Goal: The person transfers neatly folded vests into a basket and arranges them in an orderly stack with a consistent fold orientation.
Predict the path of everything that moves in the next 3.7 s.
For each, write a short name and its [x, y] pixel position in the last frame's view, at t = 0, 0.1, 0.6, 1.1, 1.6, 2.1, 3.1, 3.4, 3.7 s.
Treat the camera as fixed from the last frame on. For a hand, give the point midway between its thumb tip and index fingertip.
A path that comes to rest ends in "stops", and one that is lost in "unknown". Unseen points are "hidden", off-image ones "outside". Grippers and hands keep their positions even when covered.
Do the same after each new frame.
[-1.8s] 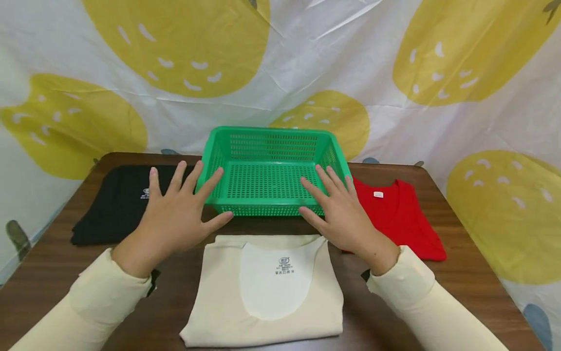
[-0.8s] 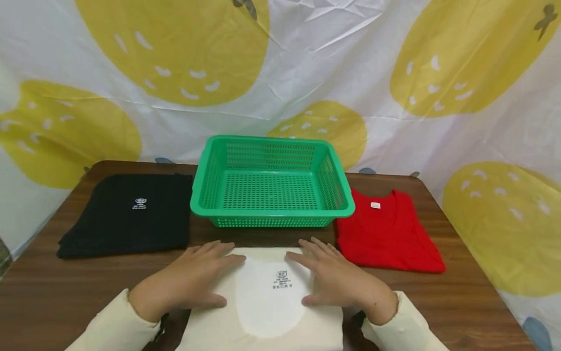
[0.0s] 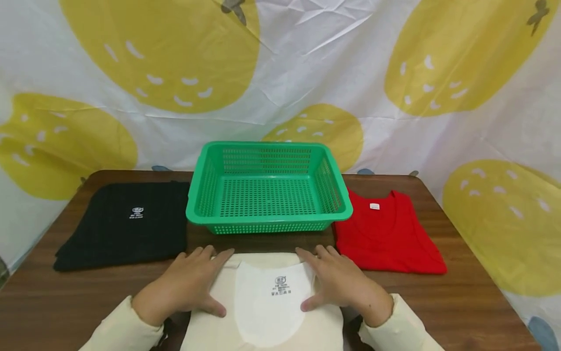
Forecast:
cream folded vest: [265, 308] [265, 308] [265, 308] [266, 308] [263, 307] [263, 309] [263, 301] [266, 291] [268, 273]
left hand: [230, 274] [230, 275] [227, 271] [226, 270] [222, 275] [219, 275] [230, 274] [237, 255] [230, 232]
right hand: [293, 272] [294, 271] [299, 270] [302, 270] [303, 283] [306, 294] [299, 280] [304, 270] [312, 252]

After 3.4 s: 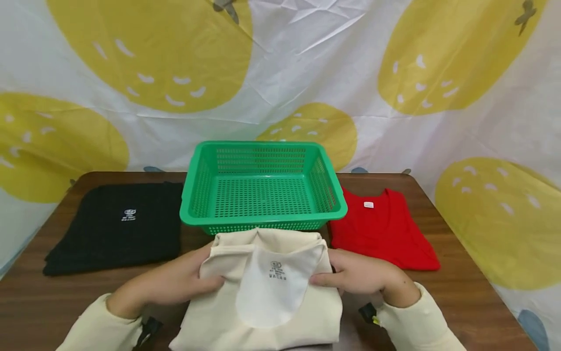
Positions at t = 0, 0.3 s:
cream folded vest: [262, 291] [263, 271]
left hand: [232, 255] [225, 232]
right hand: [299, 269] [307, 251]

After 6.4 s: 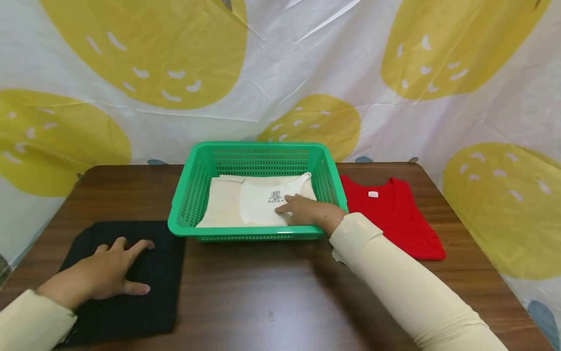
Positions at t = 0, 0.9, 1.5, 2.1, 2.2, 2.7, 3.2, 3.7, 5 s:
black folded vest: [119, 279] [140, 300] [177, 305] [212, 300] [219, 298] [244, 297] [262, 298] stops
left hand: [159, 260] [179, 288] [212, 295] [237, 289] [243, 287] [264, 286] [282, 286] [283, 283] [229, 277]
right hand: [278, 214] [278, 213] [279, 213] [279, 213] [279, 212] [279, 213] [279, 212] [279, 213] [283, 265]

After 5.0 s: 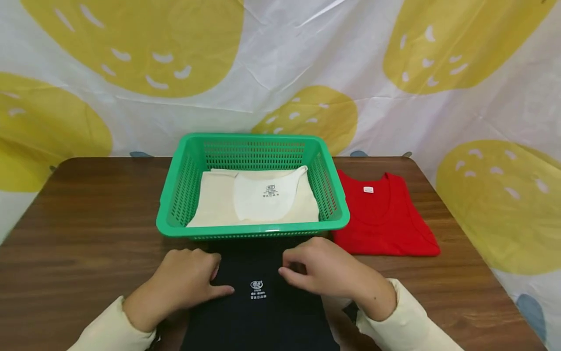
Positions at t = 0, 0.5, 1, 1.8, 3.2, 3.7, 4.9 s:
left hand: [222, 278] [215, 281] [215, 271] [214, 261] [220, 290] [222, 292] [228, 286]
right hand: [280, 265] [291, 265] [290, 264] [290, 259] [291, 258] [291, 266] [295, 277]

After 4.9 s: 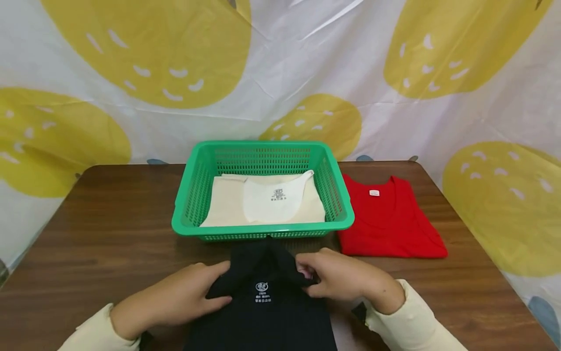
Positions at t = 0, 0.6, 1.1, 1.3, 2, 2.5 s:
left hand: [237, 283] [227, 273] [228, 280] [229, 281] [235, 265] unknown
right hand: [301, 276] [293, 263] [295, 267] [293, 271] [295, 259] unknown

